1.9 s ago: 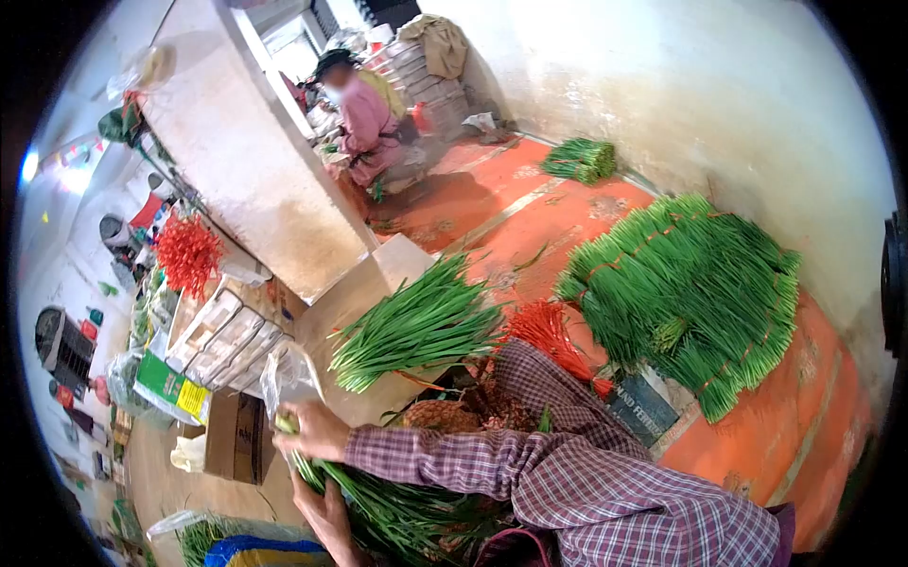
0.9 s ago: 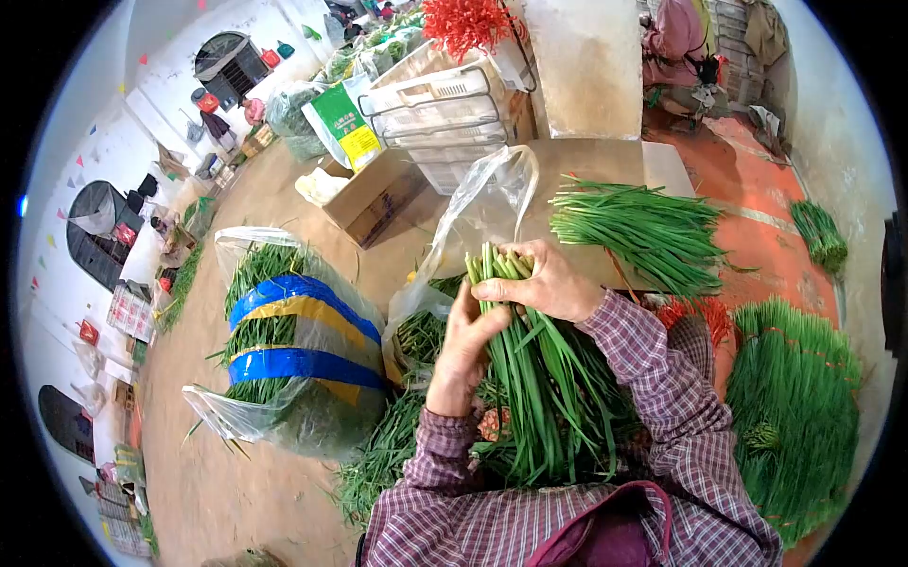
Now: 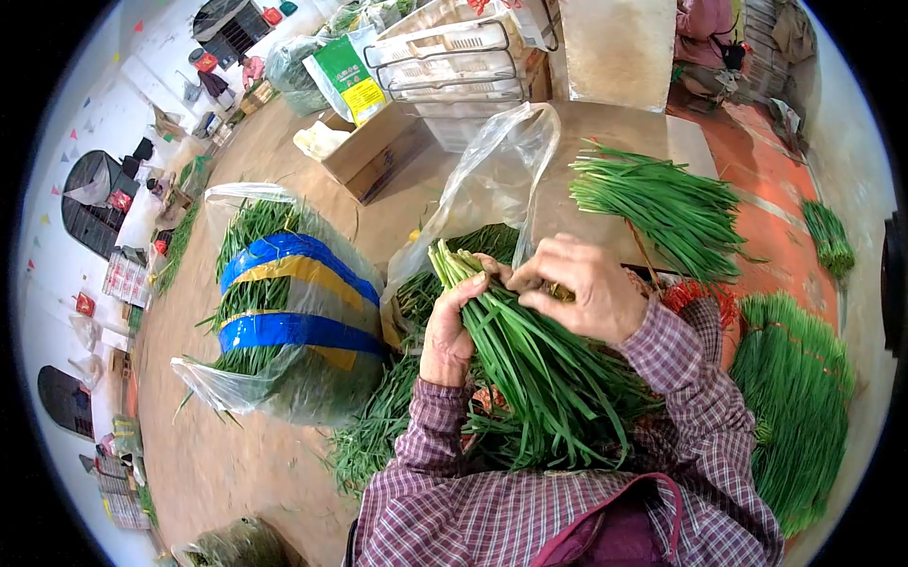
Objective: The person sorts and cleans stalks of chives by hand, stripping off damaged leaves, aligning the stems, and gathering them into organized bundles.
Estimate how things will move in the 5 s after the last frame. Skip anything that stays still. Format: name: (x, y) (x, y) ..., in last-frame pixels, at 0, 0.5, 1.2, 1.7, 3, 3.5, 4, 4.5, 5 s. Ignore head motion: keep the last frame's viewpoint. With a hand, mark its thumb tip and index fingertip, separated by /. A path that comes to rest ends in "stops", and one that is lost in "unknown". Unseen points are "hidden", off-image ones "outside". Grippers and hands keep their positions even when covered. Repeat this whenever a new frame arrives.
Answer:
bunch of green chives: (522, 347) (411, 285) (421, 311) (483, 311) (410, 247) (428, 241) (400, 219) (420, 215) (574, 338)
left hand: (479, 278)/(488, 263) (294, 218)/(306, 217) (352, 243)/(352, 239) (480, 249)/(474, 219) (346, 167)/(356, 173) (372, 153)/(378, 152) (298, 147)/(308, 153) (389, 126)/(383, 122) (662, 405)/(663, 395)
right hand: (528, 298)/(525, 285) (533, 314)/(534, 302) (648, 125)/(628, 126) (593, 85)/(566, 87) (485, 283)/(488, 276) (462, 244)/(461, 238) (523, 291)/(522, 278) (541, 335)/(537, 332) (686, 278)/(682, 262)

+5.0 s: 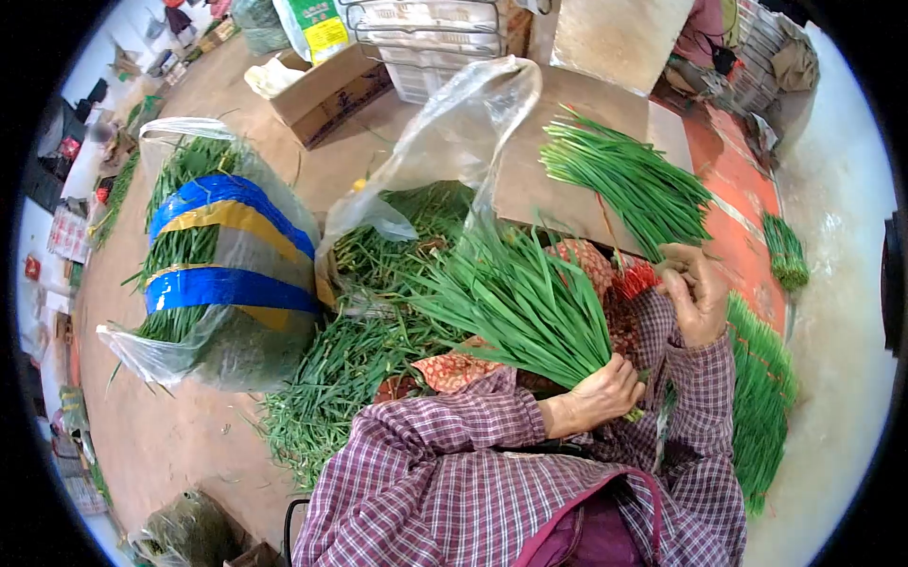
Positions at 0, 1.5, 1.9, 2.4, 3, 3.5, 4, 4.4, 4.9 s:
bunch of green chives: (532, 312) (527, 309) (565, 206) (677, 120) (620, 159) hidden hidden hidden hidden
open clear plastic bag of chives: (418, 206) (418, 206) (418, 206) (418, 206) (418, 206) (418, 206) (426, 155) (425, 146) (454, 167)
left hand: (622, 392)/(624, 382) (623, 399)/(633, 385) (647, 182)/(609, 146) (590, 41)/(610, 46) (588, 147)/(580, 120) (433, 176)/(427, 179) (396, 136)/(400, 124) (485, 202)/(465, 199) (515, 254)/(491, 223)
right hand: (673, 268)/(668, 251) (597, 264)/(591, 247) (529, 316)/(578, 163) (683, 152)/(690, 91) (603, 172)/(611, 131) (529, 96)/(539, 69) (517, 58)/(527, 48) (550, 31)/(532, 11) (587, 35)/(581, 28)

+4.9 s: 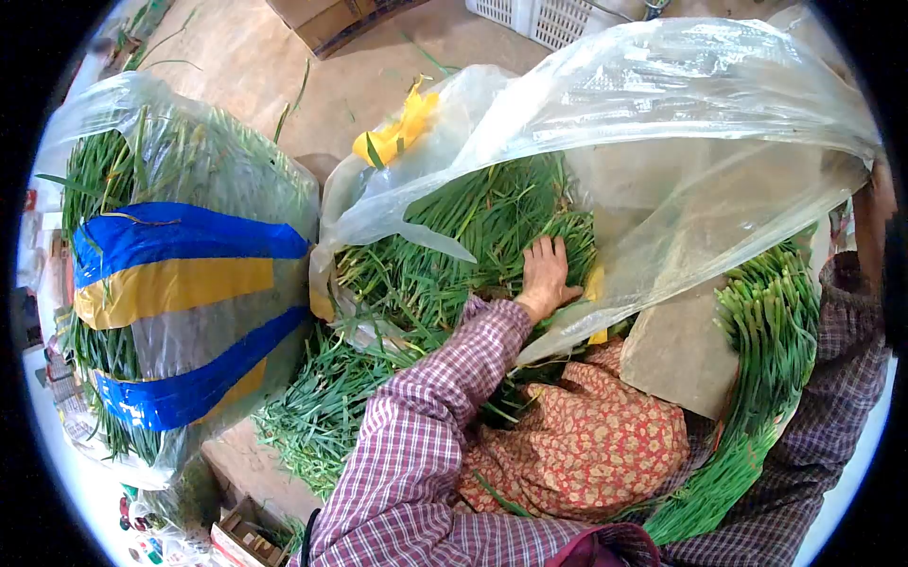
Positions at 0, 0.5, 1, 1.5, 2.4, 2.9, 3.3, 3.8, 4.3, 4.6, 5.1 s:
large bunch of untrimmed chives: hidden (573, 268) (563, 273) (392, 308) (221, 565) (204, 552) outside outside outside (172, 524) (165, 488)
small bunch of chives: hidden hidden hidden hidden hidden hidden outside (645, 530) outside (508, 438) (479, 385)
open clear plastic bag of chives: (546, 206) (567, 210) (570, 216) (520, 275) outside stops
left hand: (574, 291)/(555, 238) (556, 295)/(557, 249) (557, 305)/(542, 256) (381, 355)/(388, 306) outside/(165, 507) unknown
right hand: (840, 115)/(829, 88) (859, 137)/(831, 97) (845, 147)/(827, 100) (808, 121)/(784, 78) outside outside outside (700, 541)/(709, 529) unknown

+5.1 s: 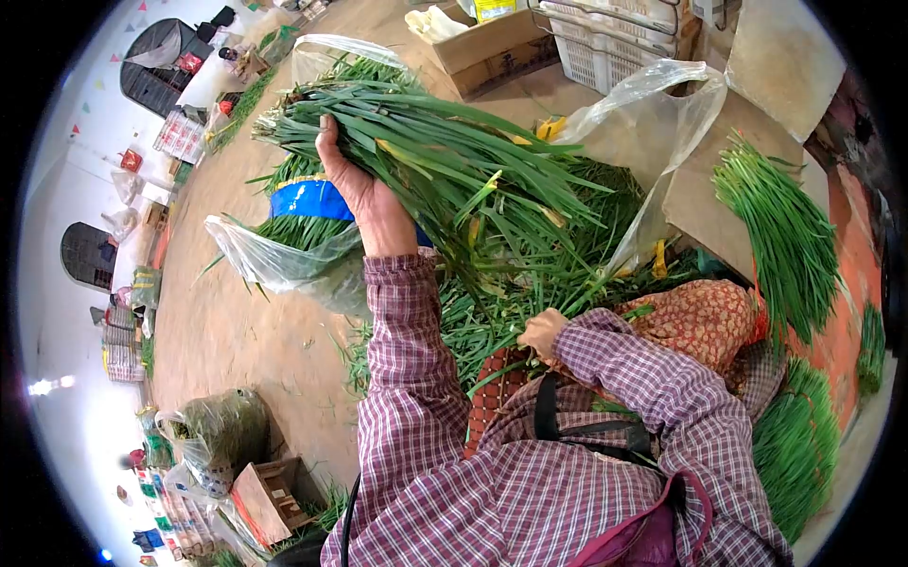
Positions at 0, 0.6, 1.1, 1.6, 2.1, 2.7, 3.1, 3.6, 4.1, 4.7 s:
large bunch of untrimmed chives: (426, 153) (421, 141) (421, 128) (420, 140) (443, 124) (440, 124) (382, 131) (426, 184) (481, 148) (427, 171)
small bunch of chives: (589, 305) (568, 310) (588, 192) (727, 279) (597, 302) (611, 281) (642, 331) (676, 282) (555, 221) (604, 263)
left hand: (320, 122)/(336, 102) (330, 118)/(345, 100) (351, 113)/(363, 92) (326, 116)/(340, 99) (337, 91)/(361, 68) (323, 91)/(352, 67) (270, 116)/(291, 96) (385, 165)/(416, 132) (486, 200)/(505, 159) (456, 226)/(431, 183)
right hand: (537, 349)/(528, 343) (546, 328)/(545, 319) (536, 187)/(539, 167) (810, 194)/(794, 170) (499, 303)/(489, 262) (492, 287)/(508, 292) (558, 376)/(552, 369) (680, 181)/(653, 192) (521, 261)/(553, 210) (561, 269)/(575, 260)

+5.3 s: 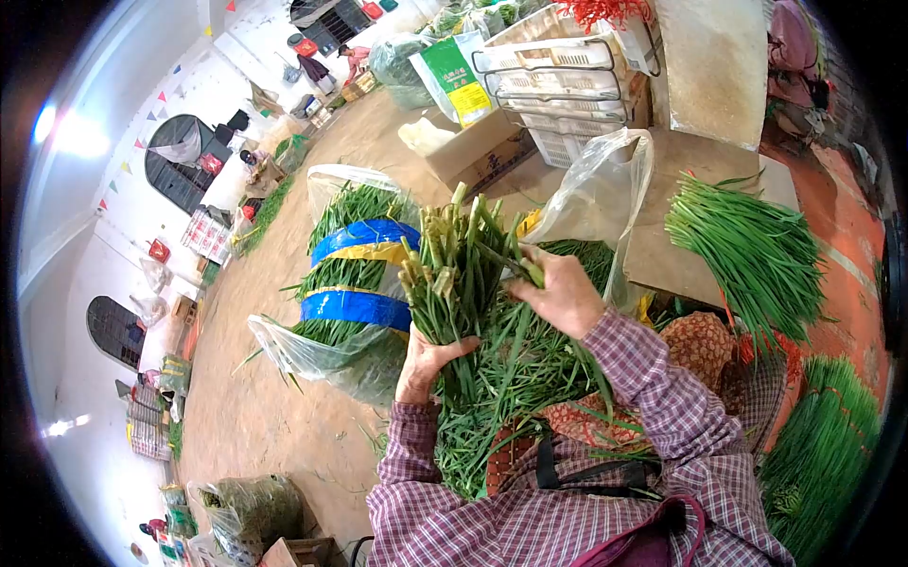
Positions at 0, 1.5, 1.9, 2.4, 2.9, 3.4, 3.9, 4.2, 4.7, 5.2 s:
large bunch of untrimmed chives: (454, 291) (462, 317) (460, 316) (465, 318) (473, 320) (478, 328) (457, 329) (484, 333) stops
small bunch of chives: (546, 291) (555, 289) (591, 259) (563, 340) (576, 335) (565, 306) (603, 327) (574, 340) (592, 327) (565, 312)
left hand: (479, 344)/(466, 303) (481, 369)/(472, 333) (475, 370)/(474, 335) (482, 365)/(484, 334) (495, 368)/(497, 344) (487, 360)/(503, 348) (470, 361)/(481, 362) (494, 371)/(522, 354) (499, 375)/(508, 361) (503, 374)/(501, 347)
right hand: (501, 289)/(516, 249) (513, 287)/(533, 280) (560, 255)/(561, 245) (512, 317)/(516, 318) (529, 256)/(534, 249) (562, 234)/(551, 249) (548, 257)/(555, 244) (510, 296)/(517, 275) (554, 259)/(563, 272) (515, 303)/(536, 288)

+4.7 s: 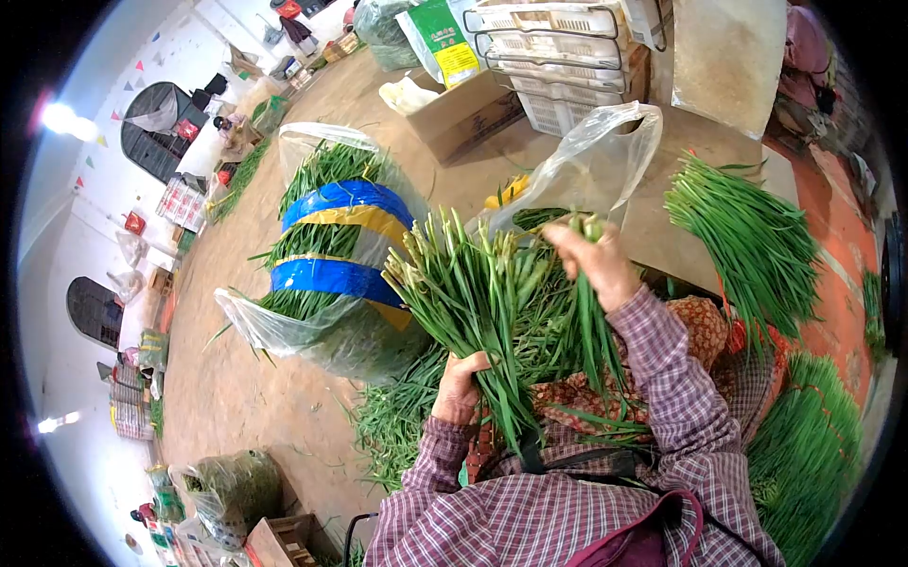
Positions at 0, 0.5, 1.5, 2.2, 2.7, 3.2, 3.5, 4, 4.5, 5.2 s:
large bunch of untrimmed chives: (468, 305) (466, 306) (464, 306) (457, 306) (440, 306) (460, 309) (458, 309) (464, 309) (458, 310) (481, 306)
small bunch of chives: (590, 309) (561, 292) (584, 269) (595, 286) (586, 306) (571, 323) (585, 299) (572, 324) (589, 243) (566, 321)
left hand: (483, 356)/(492, 339) (487, 355)/(485, 324) (482, 357)/(486, 327) (487, 351)/(489, 327) (462, 348)/(477, 332) (473, 358)/(492, 333) (470, 358)/(487, 340) (471, 361)/(491, 337) (464, 357)/(486, 350) (494, 360)/(507, 339)
right hand: (550, 231)/(560, 247) (506, 279)/(529, 262) (525, 246)/(535, 235) (497, 311)/(503, 300) (529, 310)/(538, 309) (505, 281)/(495, 260) (536, 233)/(533, 246) (509, 293)/(499, 263) (552, 226)/(554, 225) (515, 274)/(515, 257)

